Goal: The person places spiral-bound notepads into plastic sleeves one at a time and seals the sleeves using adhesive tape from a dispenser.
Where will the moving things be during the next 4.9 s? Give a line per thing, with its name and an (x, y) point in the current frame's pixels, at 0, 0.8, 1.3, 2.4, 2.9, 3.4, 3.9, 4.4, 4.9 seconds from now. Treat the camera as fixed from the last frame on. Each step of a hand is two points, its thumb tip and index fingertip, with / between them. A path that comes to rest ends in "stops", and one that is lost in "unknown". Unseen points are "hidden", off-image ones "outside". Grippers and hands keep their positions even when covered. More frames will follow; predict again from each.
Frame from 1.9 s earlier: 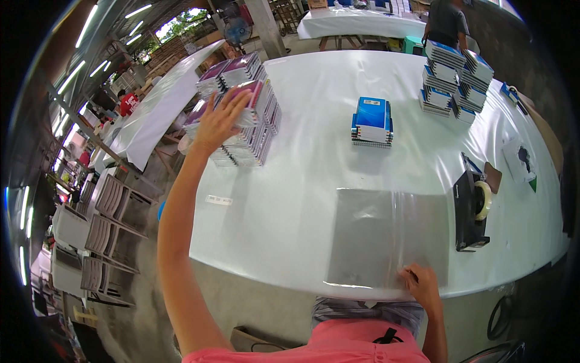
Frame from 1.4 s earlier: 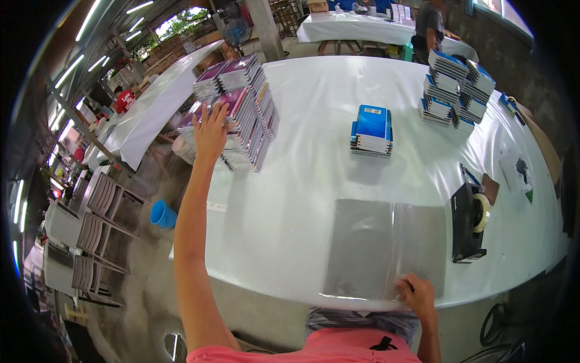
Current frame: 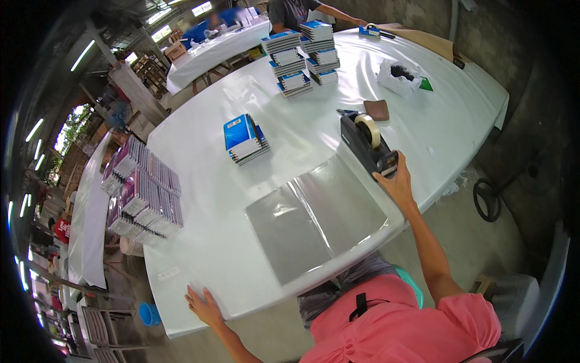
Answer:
black tape dispenser: (368, 145) (370, 120) stops
stack of blue spiral notepads: (241, 135) (241, 135) (241, 135) (241, 135) (240, 134) (269, 179) (303, 215) stops
left hand: (205, 291)/(187, 287) (199, 292)/(185, 289) (199, 296)/(186, 292) (229, 174)/(219, 173) (233, 186)/(221, 184) (253, 179)/(264, 173) (314, 237)/(277, 197) (256, 160)/(256, 141) (280, 200)/(266, 157)
right hand: (375, 175)/(395, 152) (376, 173)/(383, 165) (350, 195)/(357, 191) (265, 136)/(276, 145) (244, 131)/(256, 139) (292, 188)/(292, 175) (314, 239)/(307, 196) stops

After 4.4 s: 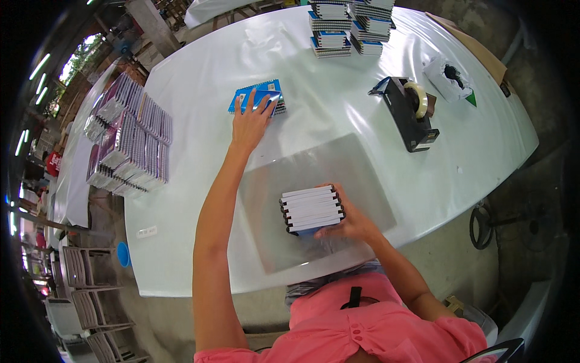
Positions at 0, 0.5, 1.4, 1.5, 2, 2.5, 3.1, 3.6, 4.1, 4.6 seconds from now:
stack of blue spiral notepads: (312, 210) (314, 212) (306, 201) (307, 193) (307, 196) stops
left hand: (269, 119)/(274, 98) (290, 185)/(283, 124) (297, 218)/(273, 185) (293, 197)/(274, 176) (287, 196)/(281, 190) (292, 199)/(286, 187) (287, 224)/(270, 199) (284, 226)/(264, 201) (279, 203)/(257, 183) (310, 194)/(276, 178)
right hand: (316, 239)/(319, 187) (318, 241)/(323, 188) (318, 215)/(321, 171) (314, 192)/(312, 166) (320, 192)/(329, 182) (328, 199)/(332, 191) (377, 191)/(387, 189) (385, 190)/(385, 186) (337, 200)/(339, 198) (326, 216)/(323, 205)

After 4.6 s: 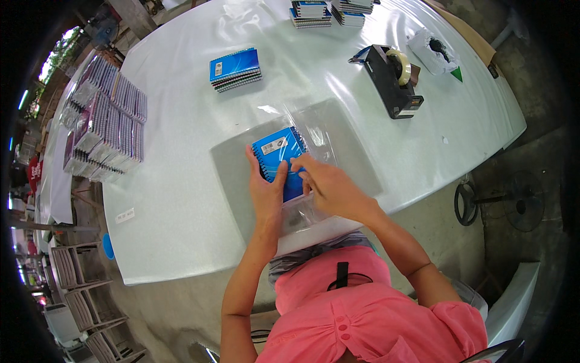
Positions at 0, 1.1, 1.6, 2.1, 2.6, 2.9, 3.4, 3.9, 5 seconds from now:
clear plastic sleeve: (285, 170) (289, 168) (277, 171) (271, 175) (277, 172) (283, 171) (283, 170) (280, 169) (289, 164)
left hand: (286, 160)/(250, 146) (278, 164)/(254, 149) (259, 226)/(255, 195) (261, 217)/(247, 190) (292, 233)/(299, 198) (247, 194)/(252, 160) (265, 145)/(281, 131) (234, 176)/(223, 169) (275, 163)/(297, 147)
right hand: (304, 182)/(300, 171) (308, 152)/(293, 141) (304, 186)/(292, 178) (305, 179)/(295, 177) (279, 190)/(285, 184) (285, 186)/(291, 185) (280, 183)/(292, 181) (279, 183)/(292, 182) (323, 180)/(294, 176)

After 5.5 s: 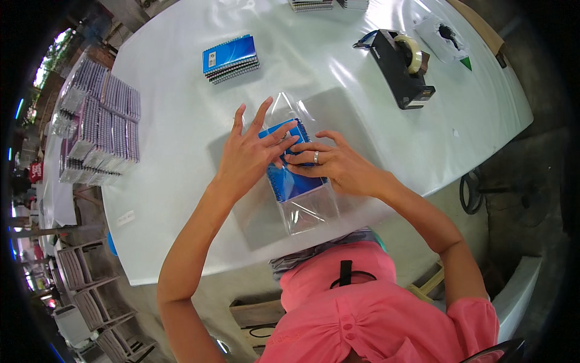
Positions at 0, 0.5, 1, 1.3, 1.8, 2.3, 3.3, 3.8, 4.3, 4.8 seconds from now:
stack of blue spiral notepads: (292, 161) (292, 160) (295, 160) (290, 159) (287, 155) (290, 158) (293, 158) (289, 156) (289, 172) (290, 175)
left hand: (274, 157)/(297, 136) (272, 154)/(295, 137) (278, 152)/(298, 136) (275, 155)/(291, 99) (276, 148)/(294, 89) (278, 153)/(292, 91) (281, 154)/(288, 92) (252, 136)/(229, 123) (280, 199)/(237, 158) (243, 186)/(212, 139)
right hand: (327, 175)/(295, 172) (323, 163)/(297, 165) (321, 173)/(298, 169) (320, 172)/(296, 169) (425, 73)/(431, 74) (432, 76)/(426, 80) (290, 166)/(297, 158) (292, 163)/(316, 141) (303, 200)/(318, 130) (323, 202)/(317, 122)

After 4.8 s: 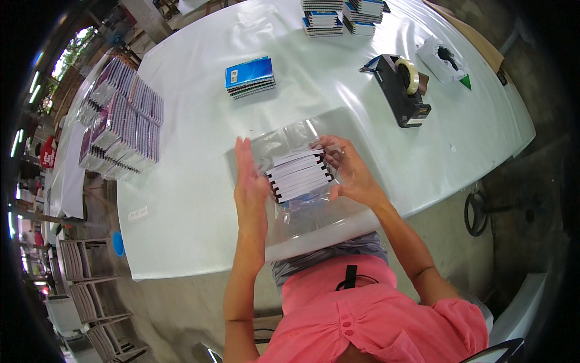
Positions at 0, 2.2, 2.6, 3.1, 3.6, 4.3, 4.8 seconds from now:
left hand: (258, 179)/(234, 143) (288, 201)/(289, 175) (292, 200)/(290, 175) (271, 214)/(256, 184) (289, 201)/(289, 178) (289, 185)/(287, 165) (285, 166)/(283, 147)
right hand: (326, 204)/(324, 135) (306, 198)/(312, 169) (308, 195)/(315, 173) (312, 198)/(316, 179) (304, 209)/(308, 176) (304, 175)/(308, 166) (301, 160)/(299, 144)

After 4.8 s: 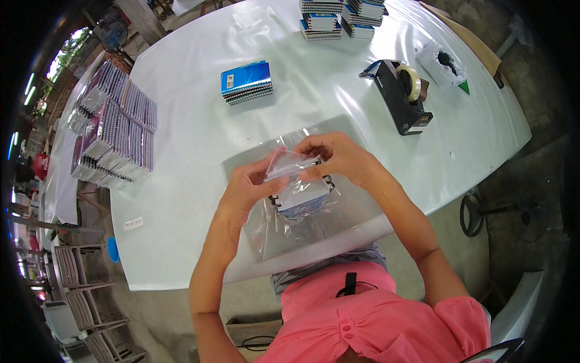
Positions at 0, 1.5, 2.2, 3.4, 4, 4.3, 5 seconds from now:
left hand: (287, 180)/(283, 158) (280, 212)/(293, 173) (281, 213)/(293, 175) (306, 192)/(299, 151) (250, 116)/(228, 88) (188, 166)/(170, 143) (268, 162)/(267, 129)
right hand: (303, 174)/(301, 156) (419, 106)/(418, 110) (424, 136)/(422, 134) (307, 204)/(314, 220) (272, 236)/(256, 228) (320, 201)/(286, 161) (345, 175)/(344, 177)

